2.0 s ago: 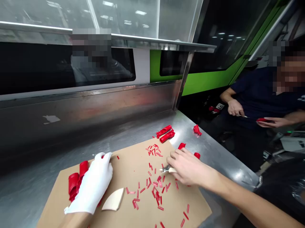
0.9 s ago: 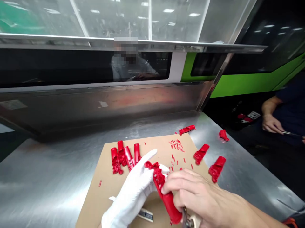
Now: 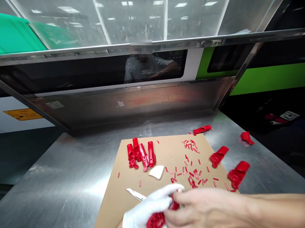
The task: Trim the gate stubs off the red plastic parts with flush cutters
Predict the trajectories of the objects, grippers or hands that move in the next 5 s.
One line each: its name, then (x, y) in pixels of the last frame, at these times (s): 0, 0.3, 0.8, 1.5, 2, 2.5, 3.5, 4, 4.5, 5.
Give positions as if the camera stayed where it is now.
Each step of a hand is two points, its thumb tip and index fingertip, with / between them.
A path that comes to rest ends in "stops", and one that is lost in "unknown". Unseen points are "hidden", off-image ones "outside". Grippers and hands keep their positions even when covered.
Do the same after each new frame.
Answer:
flush cutters with cream handles: (195, 180) (192, 171) (172, 178) (167, 177) (165, 176) (170, 176) (181, 170) (180, 172) stops
red molded plastic part: (160, 217) (143, 179) (155, 171) (151, 173) (152, 173) (158, 170) (174, 162) (172, 165) (167, 165) (171, 166)
left hand: (173, 195)/(177, 190) (143, 160)/(144, 151) (152, 155)/(153, 155) (150, 157)/(152, 153) (151, 157)/(153, 151) (157, 153)/(153, 144) (176, 148)/(171, 141) (174, 149)/(170, 143) (167, 151)/(165, 146) (172, 151)/(169, 145)
right hand: (185, 218)/(178, 213) (186, 186)/(186, 168) (178, 175)/(173, 163) (169, 182)/(170, 169) (170, 179)/(169, 168) (172, 178)/(176, 167) (184, 171)/(191, 170) (181, 174)/(188, 169) (178, 173)/(185, 171) (178, 174)/(188, 171)

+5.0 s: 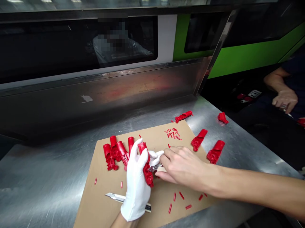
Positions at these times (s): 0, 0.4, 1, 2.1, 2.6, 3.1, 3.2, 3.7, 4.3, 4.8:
flush cutters with cream handles: (158, 168) (166, 161) (200, 155) (202, 130) (183, 151) (159, 171) (168, 155) (160, 156) (144, 182) (144, 182)
red molded plastic part: (146, 165) (150, 168) (151, 165) (143, 147) (141, 146) stops
red molded plastic part: (199, 140) (199, 140) (199, 140) (197, 140) (173, 156) (148, 187) (139, 185) (124, 180) stops
left hand: (148, 148)/(145, 141) (154, 150)/(153, 149) (153, 150)/(154, 146) (146, 133)/(144, 126) (177, 159)/(172, 147) (142, 156)/(149, 151) (138, 157)/(144, 151) (120, 159)/(124, 157) (122, 160)/(124, 167) (125, 156)/(129, 166)
right hand: (157, 170)/(167, 164) (165, 169)/(173, 161) (197, 158)/(195, 155) (199, 134)/(202, 132) (179, 154)/(182, 150) (153, 178)/(158, 165) (159, 165)/(162, 154) (162, 166)/(156, 154) (147, 187)/(147, 166) (146, 186)/(151, 167)

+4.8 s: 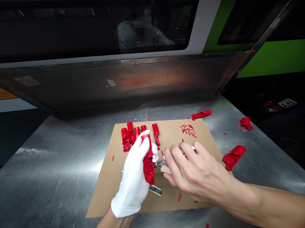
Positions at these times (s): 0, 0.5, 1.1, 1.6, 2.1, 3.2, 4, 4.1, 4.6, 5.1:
flush cutters with cream handles: (163, 165) (166, 164) (165, 164) (164, 164) (164, 167) (187, 149) (190, 165) (188, 167) (178, 175) (176, 176)
red molded plastic part: (148, 160) (152, 158) (151, 158) (151, 157) (152, 159) (160, 149) (175, 155) (174, 156) (164, 166) (161, 167)
left hand: (150, 138)/(152, 148) (155, 137)/(157, 144) (152, 137)/(158, 137) (152, 139)/(155, 141) (153, 139)/(157, 135) (161, 129)/(166, 128) (172, 132)/(179, 142) (172, 133)/(178, 144) (165, 139)/(168, 154) (162, 141)/(164, 157)
right hand: (166, 169)/(170, 153) (168, 167)/(174, 156) (167, 167)/(176, 159) (178, 164)/(170, 154) (169, 175)/(178, 166) (192, 154)/(195, 152) (197, 170)/(194, 157) (198, 173)/(193, 161) (189, 180)/(185, 167) (182, 182)/(185, 169)

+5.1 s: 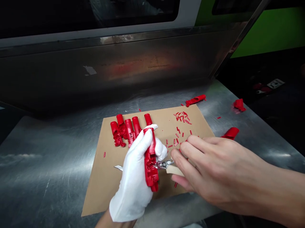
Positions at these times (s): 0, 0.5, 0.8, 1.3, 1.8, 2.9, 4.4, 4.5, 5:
flush cutters with cream handles: (169, 167) (167, 164) (166, 165) (166, 166) (167, 163) (168, 164) (192, 146) (195, 143) (221, 144)
red molded plastic part: (151, 160) (149, 158) (148, 157) (148, 158) (150, 156) (151, 156) (161, 145) (160, 145) (176, 126)
left hand: (151, 131)/(154, 148) (150, 129)/(155, 144) (147, 130)/(155, 136) (147, 129)/(156, 129) (147, 128)/(156, 126) (149, 129)/(158, 127) (168, 122)/(173, 121) (166, 122)/(171, 121) (189, 123)/(182, 113)
right hand: (175, 173)/(178, 159) (171, 172)/(174, 154) (169, 171)/(172, 157) (171, 171)/(175, 159) (173, 165)/(178, 160) (172, 169)/(177, 159) (196, 150)/(199, 143) (200, 148)/(204, 144) (229, 146)/(224, 142)

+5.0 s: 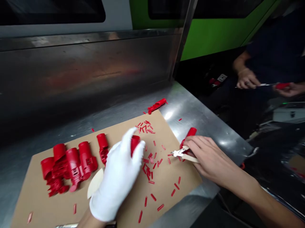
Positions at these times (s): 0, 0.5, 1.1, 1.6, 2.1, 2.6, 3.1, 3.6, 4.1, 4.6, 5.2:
flush cutters with cream handles: (182, 153) (192, 130) (147, 177) outside outside outside outside (123, 173) (129, 153) (130, 154) (135, 148)
red molded plastic part: (135, 146) (110, 137) (104, 140) stops
red molded plastic part: (189, 139) (186, 143) (138, 179) outside outside outside outside (107, 175) (117, 153) (119, 154) (115, 156)
left hand: (143, 143)/(137, 130) (117, 136)/(116, 120) (136, 190)/(136, 163) outside outside outside (26, 226)/outside (107, 149)/(108, 163) (117, 133)/(118, 144) (120, 133)/(122, 141) (117, 135)/(116, 145)
right hand: (188, 154)/(184, 150) (190, 136)/(191, 132) (135, 181)/(144, 165) outside outside unknown

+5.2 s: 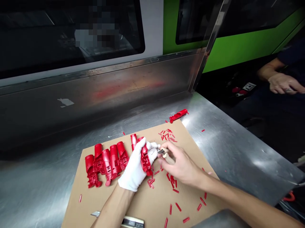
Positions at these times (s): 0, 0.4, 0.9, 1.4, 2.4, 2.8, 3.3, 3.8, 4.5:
flush cutters with cream handles: (163, 153) (148, 169) (150, 162) (155, 160) (161, 194) (166, 162) (186, 120) (176, 109) (160, 135)
red molded plastic part: (145, 158) (146, 165) (146, 166) (147, 168) (146, 175) (126, 183) (132, 162) (133, 154) (134, 145)
red molded plastic part: (178, 115) (178, 115) (178, 115) (178, 115) (178, 115) (178, 115) (178, 115) (170, 114) (150, 151)
left hand: (149, 139)/(148, 148) (150, 154)/(147, 146) unknown
right hand: (162, 157)/(161, 156) (152, 166)/(148, 167) (151, 167)/(148, 165) (153, 166)/(153, 164) (157, 181)/(153, 187) (165, 162)/(161, 161) (181, 124)/(184, 120) (176, 113)/(180, 110) (156, 141)/(163, 137)

